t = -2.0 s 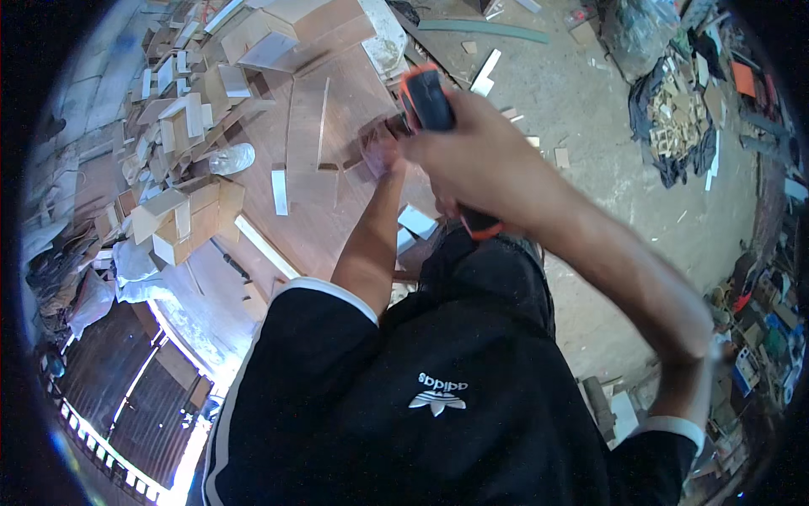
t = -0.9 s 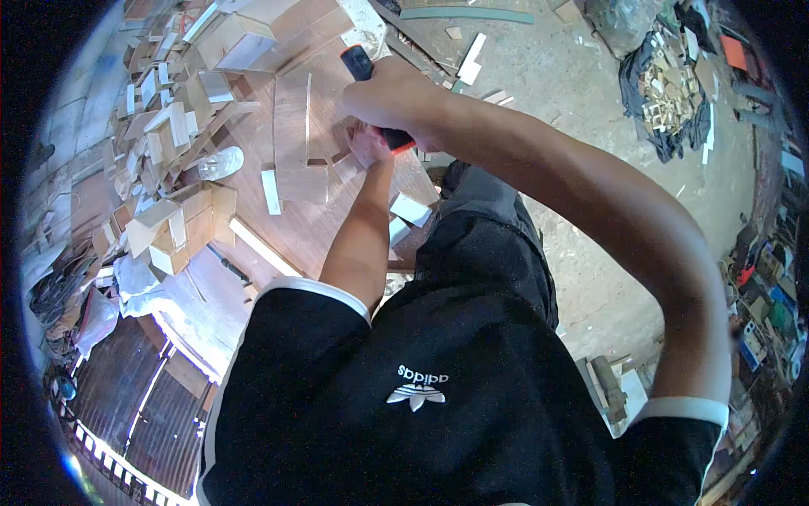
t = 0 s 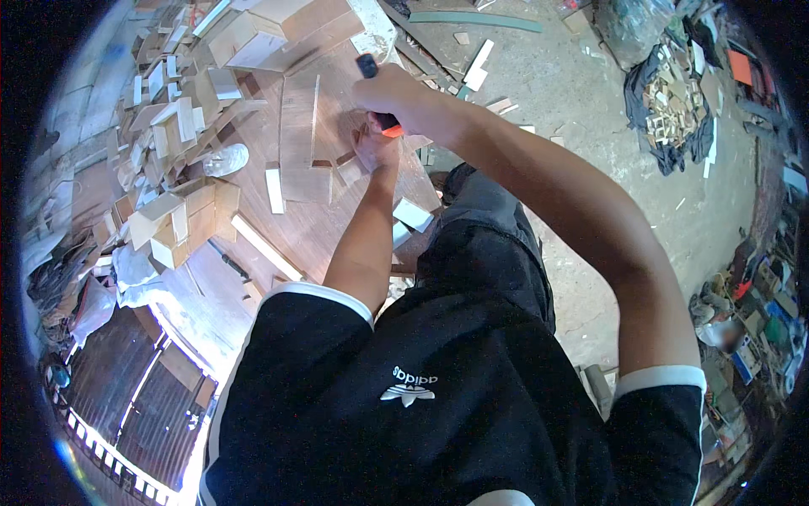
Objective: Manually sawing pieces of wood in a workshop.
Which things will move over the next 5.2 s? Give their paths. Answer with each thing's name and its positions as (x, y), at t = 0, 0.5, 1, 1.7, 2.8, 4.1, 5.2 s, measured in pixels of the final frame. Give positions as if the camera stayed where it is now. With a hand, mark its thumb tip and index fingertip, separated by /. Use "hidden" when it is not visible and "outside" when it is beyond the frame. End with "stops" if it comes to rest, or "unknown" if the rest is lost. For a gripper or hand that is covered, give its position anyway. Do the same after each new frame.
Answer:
hand saw with orange and black handle: (379, 99) (378, 99) (388, 98) (389, 102) (379, 93) (408, 94) (488, 115)
notched wooden board with a white face: (362, 159) (363, 156) (364, 151) (365, 153) (362, 156) (371, 146) (393, 145)
left hand: (396, 131)/(386, 124) (390, 119)/(380, 113) (389, 114)/(377, 106) (392, 119)/(383, 111) (397, 121)/(378, 112) (402, 110)/(387, 105) (397, 163)/(389, 136)
right hand: (361, 89)/(366, 99) (352, 97)/(357, 106) (368, 98)/(375, 105) (371, 99)/(375, 105) (359, 91)/(366, 97) (391, 92)/(393, 90) (475, 119)/(480, 114)

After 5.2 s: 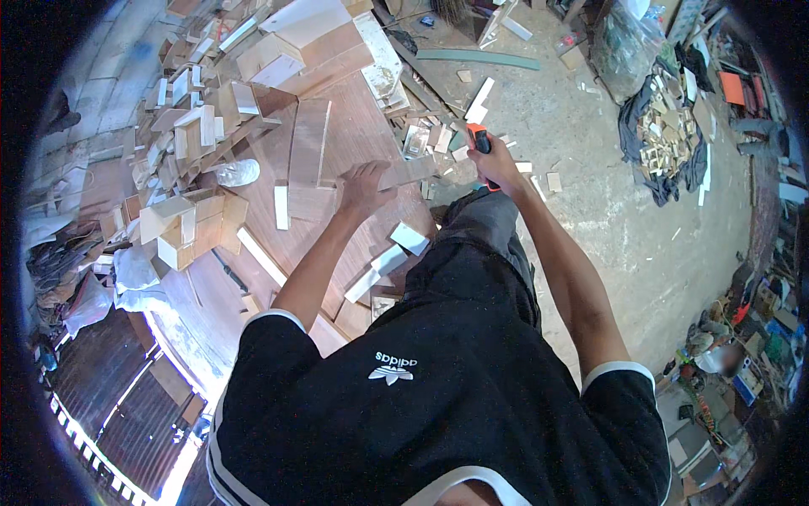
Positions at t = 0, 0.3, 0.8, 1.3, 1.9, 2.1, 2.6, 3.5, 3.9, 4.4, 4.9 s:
hand saw with orange and black handle: (479, 147) (469, 156) (466, 161) (450, 148) (416, 121) (397, 125) (383, 123) (378, 123) (371, 126) (379, 115) (378, 116)
notched wooden board with a white face: (392, 175) (394, 170) (388, 173) (387, 172) (376, 171) (371, 175) hidden hidden (366, 183) stops
left hand: (395, 193)/(389, 167) (397, 185)/(394, 159) (390, 180)/(384, 158) (388, 134)/(381, 129) (390, 134)/(381, 134) (390, 142)/(376, 133) unknown
right hand: (467, 150)/(472, 146) (461, 165)/(461, 156) (456, 174)/(457, 163) (437, 161)/(446, 149) (399, 124)/(404, 123) (375, 125)/(380, 129) (362, 124)/(367, 133) (357, 122)/(363, 136) (349, 126)/(354, 137) (357, 115)/(360, 124) (355, 115)/(359, 125)

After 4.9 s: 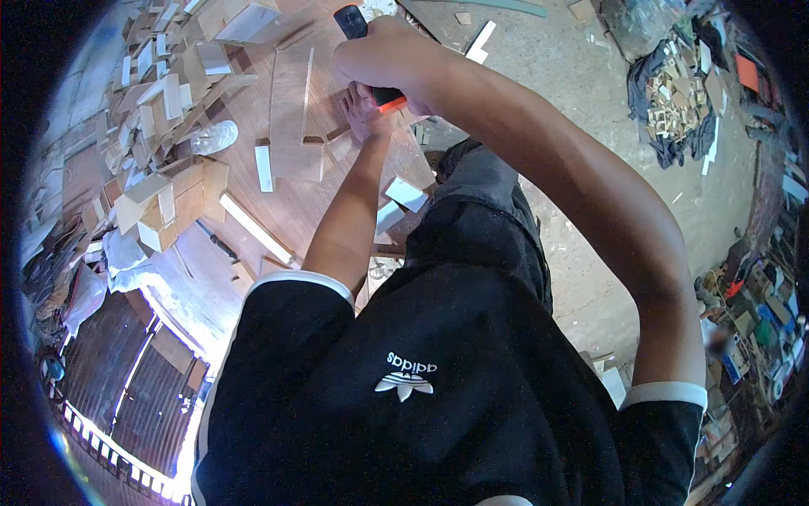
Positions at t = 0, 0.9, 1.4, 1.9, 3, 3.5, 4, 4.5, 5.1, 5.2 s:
hand saw with orange and black handle: (370, 63) (371, 63) (371, 65) (364, 65) (395, 66) (336, 89) (381, 65) (370, 71) (390, 74) (392, 69)
notched wooden board with a white face: (360, 130) (362, 127) (360, 130) (358, 131) (365, 127) (331, 148) (366, 128) stops
left hand: (386, 92)/(366, 79) (388, 93)/(367, 75) (385, 96)/(367, 80) (386, 97)/(364, 85) (387, 83)/(367, 78) (340, 106)/(330, 98) (399, 99)/(377, 85) (389, 92)/(365, 76) stops
right hand: (341, 64)/(347, 76) (344, 64)/(349, 72) (344, 74)/(350, 83) (336, 60)/(343, 73) (369, 62)/(372, 65) (316, 95)/(320, 100) (361, 60)/(366, 64) (353, 75)/(359, 78) (375, 72)/(376, 75) (375, 66)/(377, 67)

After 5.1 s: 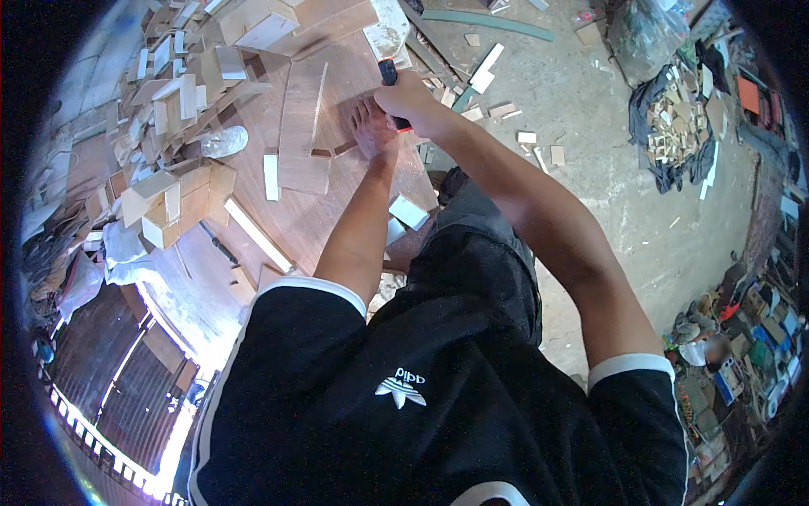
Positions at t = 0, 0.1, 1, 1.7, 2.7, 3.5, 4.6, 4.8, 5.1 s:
right hand: (380, 94)/(381, 97) (381, 88)/(383, 89) (383, 94)/(385, 94) (379, 94)/(381, 97) (375, 93)/(382, 92) (363, 99)/(365, 104) (382, 97)/(383, 97) (373, 94)/(375, 90) (388, 99)/(390, 97)

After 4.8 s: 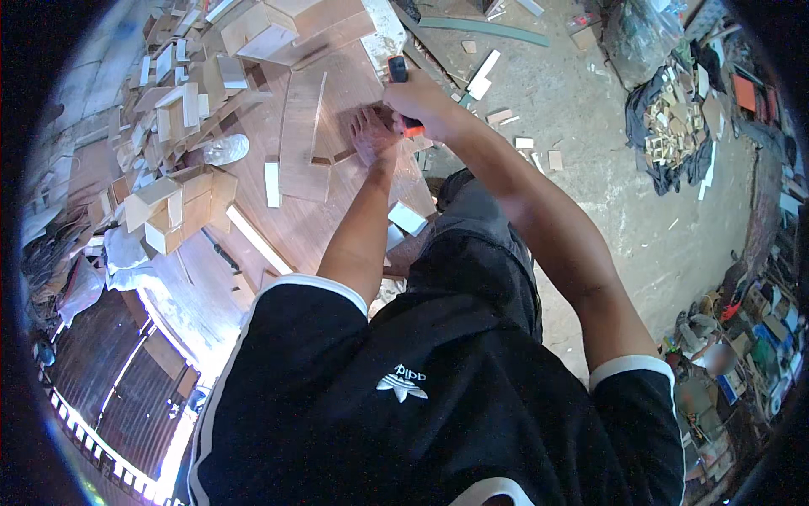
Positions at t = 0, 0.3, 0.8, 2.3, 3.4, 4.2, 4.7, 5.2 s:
hand saw with orange and black handle: (404, 99) (413, 105) (418, 113) (408, 108) (428, 98) (424, 99) (414, 100) (437, 107)
notched wooden board with a white face: (368, 151) (378, 147) (379, 146) (374, 149) (380, 147) (382, 148) (378, 148) (388, 147)
left hand: (393, 119)/(370, 106) (407, 115)/(386, 105) (399, 114)/(382, 108) (398, 111)/(380, 104) (396, 112)/(380, 104) (398, 111)/(387, 107) (398, 115)/(388, 109) (419, 112)/(404, 109)
right hand: (383, 97)/(385, 94) (396, 103)/(399, 101) (400, 109)/(406, 104) (393, 106)/(397, 104) (408, 94)/(413, 91) (403, 92)/(410, 90) (401, 102)/(399, 98) (416, 99)/(424, 95)

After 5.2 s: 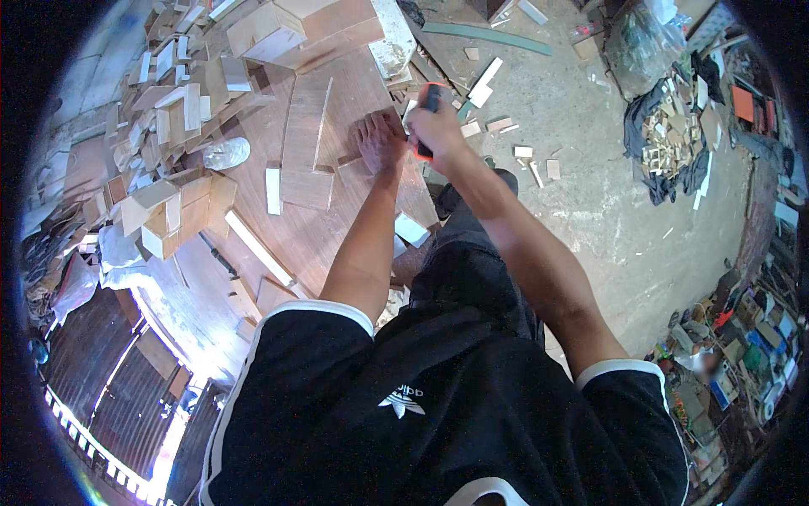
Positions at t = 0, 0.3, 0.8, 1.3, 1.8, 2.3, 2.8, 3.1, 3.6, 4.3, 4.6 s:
hand saw with orange and black handle: (427, 121) (419, 92) (460, 149) (433, 154) (518, 181) (554, 202) (531, 237) (533, 265) (539, 247) (459, 134) (430, 135)
notched wooden board with a white face: (377, 159) (371, 159) (367, 165) (376, 174) (393, 174) (532, 334) (542, 392) (524, 378) (502, 301) (387, 171) (373, 165)
left hand: (406, 122)/(392, 119) (383, 121)/(374, 115) (364, 125)/(361, 121) (381, 159)/(372, 151) (395, 184)/(380, 168) (519, 335)/(535, 339) (529, 390)/(548, 405) (524, 377)/(540, 394) (478, 312)/(497, 288) (400, 157)/(398, 149) (383, 150)/(381, 143)
right hand: (406, 114)/(414, 109) (395, 90)/(402, 87) (441, 159)/(453, 148) (412, 157)/(417, 152) (505, 195)/(503, 187) (543, 217)/(543, 206) (518, 265)/(525, 252) (520, 297)/(525, 279) (527, 279)/(530, 261) (439, 154)/(444, 146) (413, 148)/(421, 143)

